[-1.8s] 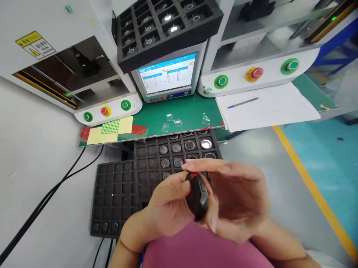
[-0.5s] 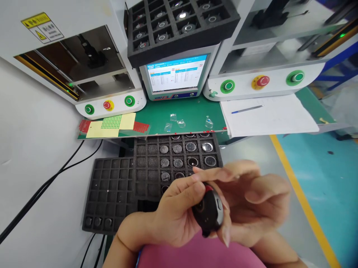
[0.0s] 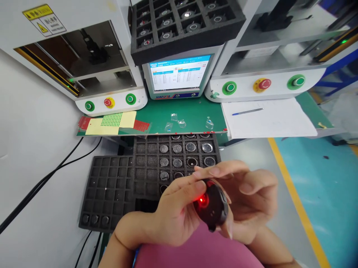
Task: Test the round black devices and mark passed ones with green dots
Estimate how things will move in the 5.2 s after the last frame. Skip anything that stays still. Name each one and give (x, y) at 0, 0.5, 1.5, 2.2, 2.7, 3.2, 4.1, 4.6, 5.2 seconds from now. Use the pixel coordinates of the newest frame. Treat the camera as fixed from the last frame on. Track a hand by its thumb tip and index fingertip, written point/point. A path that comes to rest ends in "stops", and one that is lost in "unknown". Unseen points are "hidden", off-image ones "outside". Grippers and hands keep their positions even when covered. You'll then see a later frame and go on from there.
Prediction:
round black device: (211, 204) (202, 192) (159, 121) hidden hidden hidden (164, 122) stops
round black device: (105, 220) (105, 220) (105, 220) (105, 220) (105, 220) (105, 220) (105, 220) (106, 231) (122, 188)
left hand: (207, 177)/(223, 215) (200, 163)/(210, 197) (160, 118)/(157, 117) (142, 124)/(140, 124) (140, 125)/(141, 125) (140, 125)/(141, 125) (138, 132)/(142, 131) (100, 227)/(99, 236) (94, 202)/(108, 188)

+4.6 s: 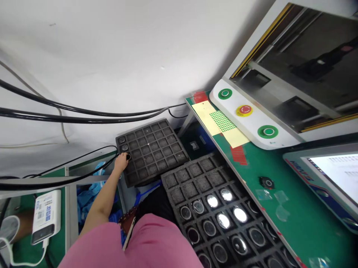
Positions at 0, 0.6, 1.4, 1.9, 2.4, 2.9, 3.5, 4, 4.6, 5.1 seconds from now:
round black device: (128, 156) (181, 164) (235, 196) (260, 230) (274, 256) outside outside outside outside outside
clear protective film with blue tab: hidden (187, 165) (329, 232) outside stops
left hand: (135, 154)/(130, 158) (188, 161)/(191, 159) (306, 230)/(296, 222) outside outside unknown

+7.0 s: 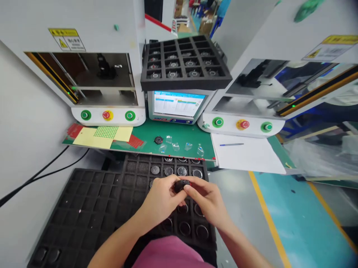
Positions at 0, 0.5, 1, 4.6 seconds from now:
round black device: (158, 140) (158, 137) (166, 137) outside
round black device: (181, 186) (182, 131) hidden (195, 138)
left hand: (190, 193)/(188, 189) (158, 138)/(157, 134) (169, 133)/(167, 138) (209, 260)/(211, 261)
right hand: (183, 186)/(175, 182) (180, 131)/(181, 128) (186, 132)/(181, 130) outside

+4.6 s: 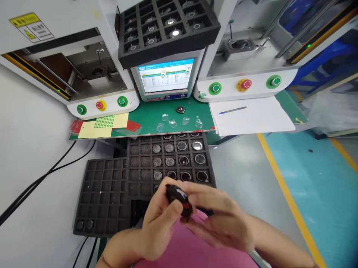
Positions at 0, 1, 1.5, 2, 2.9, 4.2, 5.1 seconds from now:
round black device: (179, 201) (180, 185) (181, 186) (186, 189) (182, 196) (173, 108) (169, 112)
round black device: (181, 109) (181, 109) (181, 109) (181, 109) (181, 109) (193, 108) (186, 112)
left hand: (181, 199)/(186, 201) (183, 184)/(187, 175) (180, 176)/(185, 180) (188, 184)/(191, 182) (176, 172)/(187, 190) (177, 107)/(175, 103) (120, 88)/(116, 85)
right hand: (191, 219)/(194, 223) (191, 183)/(188, 172) (196, 199)/(210, 177) (189, 202)/(206, 171) (185, 211)/(197, 179) (190, 108)/(191, 102) (214, 104)/(212, 103)

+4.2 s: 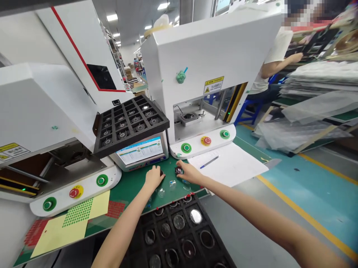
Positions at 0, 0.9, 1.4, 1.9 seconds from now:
round black device: (80, 160) (80, 160) (94, 173) (108, 185)
left hand: (164, 175)/(161, 170) (103, 173)/(100, 170) unknown
right hand: (176, 175)/(175, 167) (196, 169)/(194, 167) (191, 116)/(191, 116) unknown

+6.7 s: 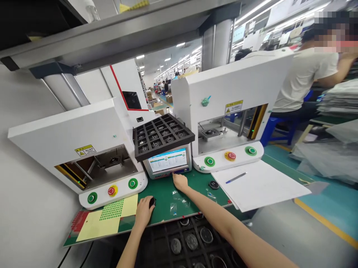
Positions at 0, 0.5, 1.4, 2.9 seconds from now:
round black device: (152, 203) (172, 226) outside outside
left hand: (152, 206)/(154, 199) (173, 223)/(173, 222) outside outside/(184, 255)

